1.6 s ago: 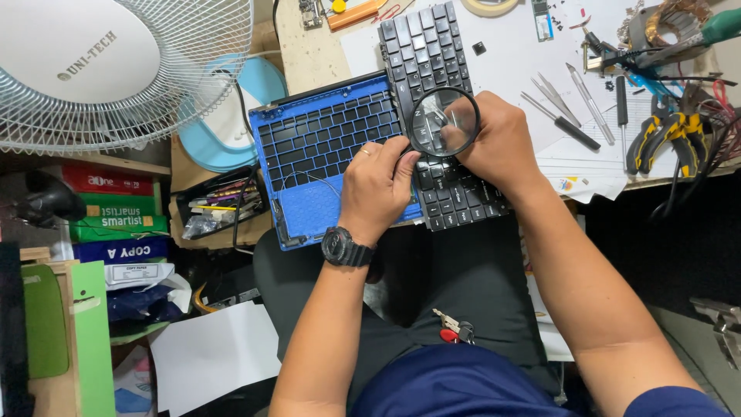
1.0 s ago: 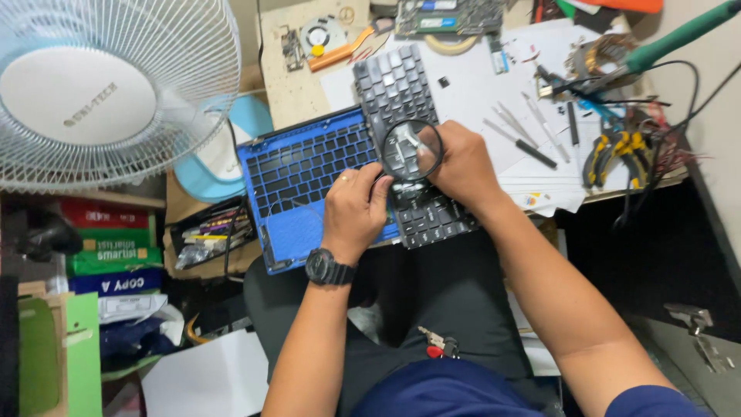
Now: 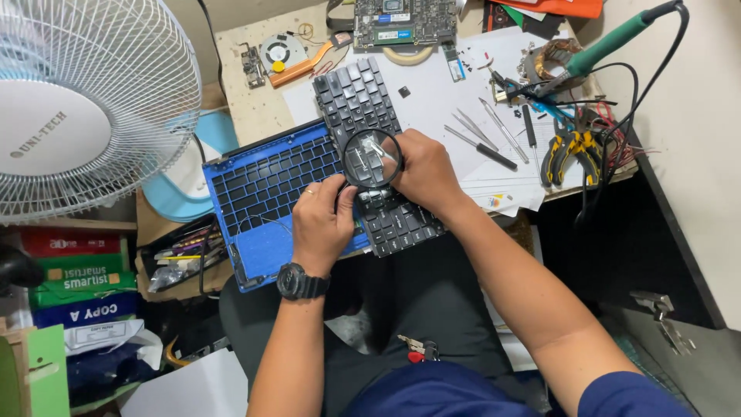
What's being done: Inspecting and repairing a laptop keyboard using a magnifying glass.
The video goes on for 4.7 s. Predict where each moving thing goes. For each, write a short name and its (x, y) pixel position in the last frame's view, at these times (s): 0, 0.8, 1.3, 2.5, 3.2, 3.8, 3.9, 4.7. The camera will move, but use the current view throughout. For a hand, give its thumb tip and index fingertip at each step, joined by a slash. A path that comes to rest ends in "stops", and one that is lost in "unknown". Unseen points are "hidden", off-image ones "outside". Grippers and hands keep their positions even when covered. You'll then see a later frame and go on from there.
black-rimmed magnifying glass: (372, 159) (358, 160) (356, 154) (357, 155) (355, 158) (345, 154) (332, 148) (301, 122)
silver keyboard ribbon cable: (379, 151) (373, 150) (374, 149) (374, 151) (373, 153) (384, 162) (387, 166) (382, 160)
left hand: (354, 188)/(345, 181) (350, 188)/(342, 180) (351, 187)/(341, 179) (349, 188)/(341, 181) (349, 188)/(339, 181) (341, 186)/(331, 181) (332, 183)/(324, 179) (319, 166)/(317, 164)
right hand: (376, 159)/(389, 153) (372, 158)/(380, 153) (375, 160)/(381, 155) (374, 161)/(381, 156) (371, 160)/(380, 150) (394, 148)/(388, 143) (397, 148)/(390, 144) (414, 165)/(408, 158)

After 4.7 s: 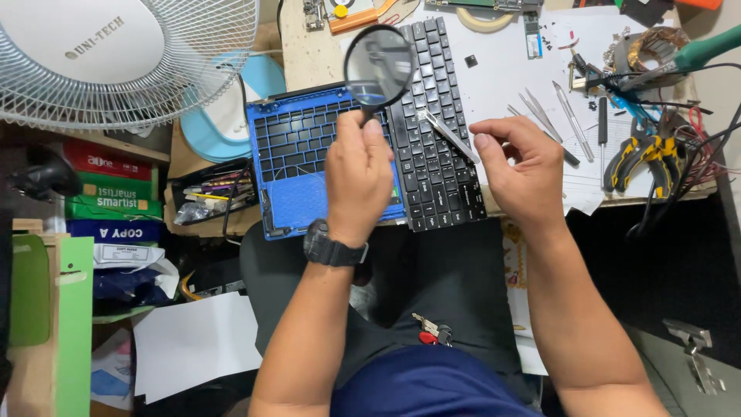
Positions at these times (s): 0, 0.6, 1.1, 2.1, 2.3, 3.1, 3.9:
black-rimmed magnifying glass: (379, 66) (498, 102) (489, 74) (65, 391) outside outside outside
left hand: (378, 122)/(374, 120) (473, 168)/(461, 139) (485, 202)/(475, 137) (193, 339)/(197, 319) (128, 392)/(147, 374) outside (186, 334)/(167, 325)
right hand: (480, 138)/(475, 129) (475, 152)/(467, 153) (489, 127)/(479, 124) (217, 328)/(212, 317) outside/(128, 403) (215, 379)/(200, 371) (295, 292)/(284, 279)

